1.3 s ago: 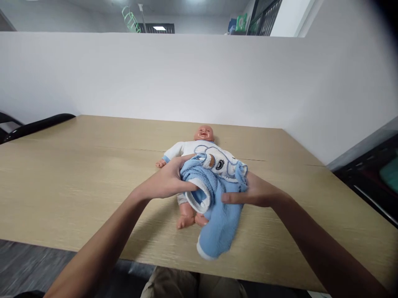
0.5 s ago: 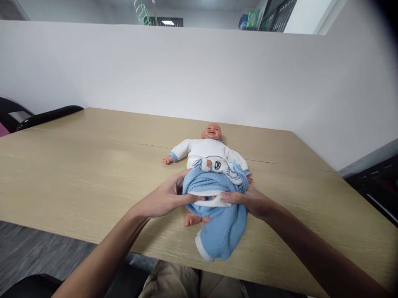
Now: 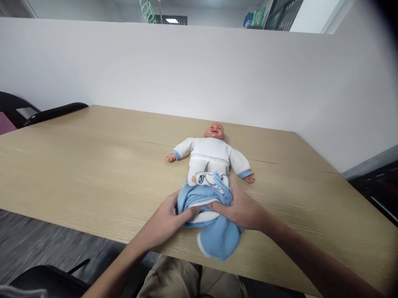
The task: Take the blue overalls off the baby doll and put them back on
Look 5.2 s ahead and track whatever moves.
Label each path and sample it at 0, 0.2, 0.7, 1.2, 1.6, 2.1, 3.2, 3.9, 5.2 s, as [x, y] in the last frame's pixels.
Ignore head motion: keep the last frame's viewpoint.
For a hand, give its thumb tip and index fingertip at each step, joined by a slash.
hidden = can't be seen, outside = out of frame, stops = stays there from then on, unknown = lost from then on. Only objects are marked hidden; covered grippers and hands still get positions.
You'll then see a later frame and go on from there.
blue fleece overalls: [210, 212] [205, 218] [207, 227] [206, 230] [205, 221] [202, 213] [213, 198] [215, 201] [219, 198]
left hand: [200, 204]/[196, 195] [197, 206]/[196, 206] [193, 210]/[183, 223] [191, 211]/[192, 210] [183, 204]/[183, 192] [180, 198]/[181, 194] [192, 175]/[186, 178] [228, 180]/[226, 183] [209, 202]/[218, 200]
right hand: [208, 203]/[210, 194] [204, 205]/[205, 204] [196, 213]/[197, 208] [203, 215]/[197, 194] [207, 213]/[202, 198] [200, 211]/[197, 197] [231, 180]/[221, 179] [229, 206]/[228, 210] [244, 215]/[218, 201]

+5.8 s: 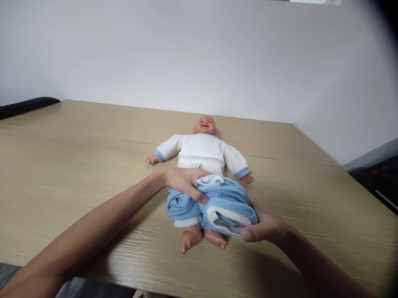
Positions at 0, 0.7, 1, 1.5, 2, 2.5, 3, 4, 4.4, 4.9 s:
blue fleece overalls: [211, 205] [212, 212] [212, 216] [210, 231] [213, 229] [212, 226] [210, 210] [204, 203] [204, 203] [203, 188]
baby doll in white: [201, 162] [201, 162] [201, 162] [201, 162] [201, 162] [201, 162] [201, 162] [201, 162] [201, 162] [200, 173]
left hand: [208, 212]/[224, 198] [211, 211]/[223, 195] [214, 213]/[223, 197] [205, 229]/[221, 193] [216, 226]/[226, 196] [222, 217]/[226, 190] [213, 217]/[214, 206] [184, 183]/[182, 184] [182, 174]/[181, 178] [187, 154]/[189, 158]
right hand: [243, 235]/[211, 207] [221, 218]/[217, 201] [229, 212]/[225, 196] [231, 246]/[233, 236] [229, 239]/[228, 220] [222, 238]/[230, 216] [233, 225]/[232, 207] [225, 181]/[219, 180] [227, 181]/[224, 187] [222, 161]/[225, 164]

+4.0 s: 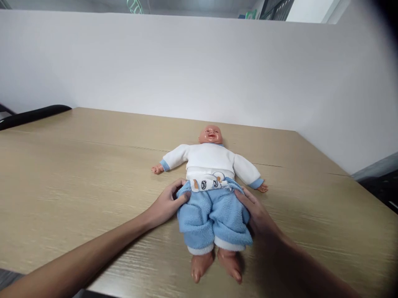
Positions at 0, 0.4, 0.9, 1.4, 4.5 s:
blue fleece overalls: [213, 212] [213, 212] [211, 196] [213, 199] [210, 197]
left hand: [193, 190]/[190, 191] [191, 181]/[189, 185] [196, 162]/[197, 165] unknown
right hand: [234, 189]/[226, 188] [237, 190]/[233, 195] [230, 169]/[233, 172] [238, 175]/[234, 178] [241, 178]/[242, 177]

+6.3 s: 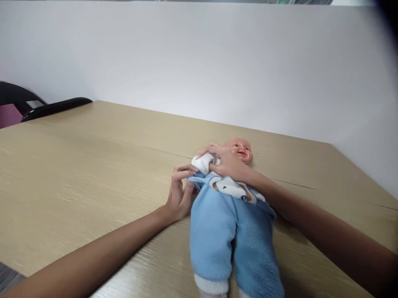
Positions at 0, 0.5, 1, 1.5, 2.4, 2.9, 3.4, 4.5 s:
left hand: [192, 182]/[194, 177] [191, 169]/[192, 174] [192, 181]/[194, 186] [194, 163]/[194, 167] unknown
right hand: [213, 165]/[199, 160] [215, 161]/[209, 154] unknown

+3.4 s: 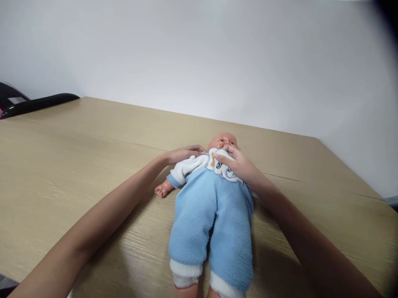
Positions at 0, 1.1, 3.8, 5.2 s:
left hand: [206, 157]/[206, 159] [244, 174]/[239, 162] [238, 162]/[241, 160] [196, 175]/[190, 181]
right hand: [214, 154]/[217, 155] [276, 215]/[279, 195] [258, 191]/[257, 175] [240, 185]/[242, 186]

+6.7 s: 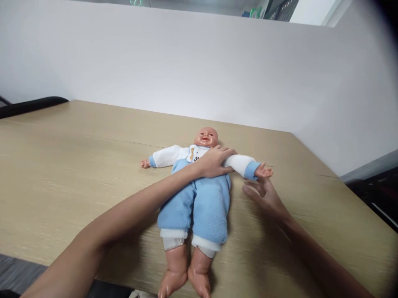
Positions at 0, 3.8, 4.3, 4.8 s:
blue fleece overalls: [198, 195] [157, 174] hidden hidden
right hand: [242, 185]/[247, 171] [197, 176]/[197, 171] [230, 193]/[233, 195] [235, 197]/[248, 203]

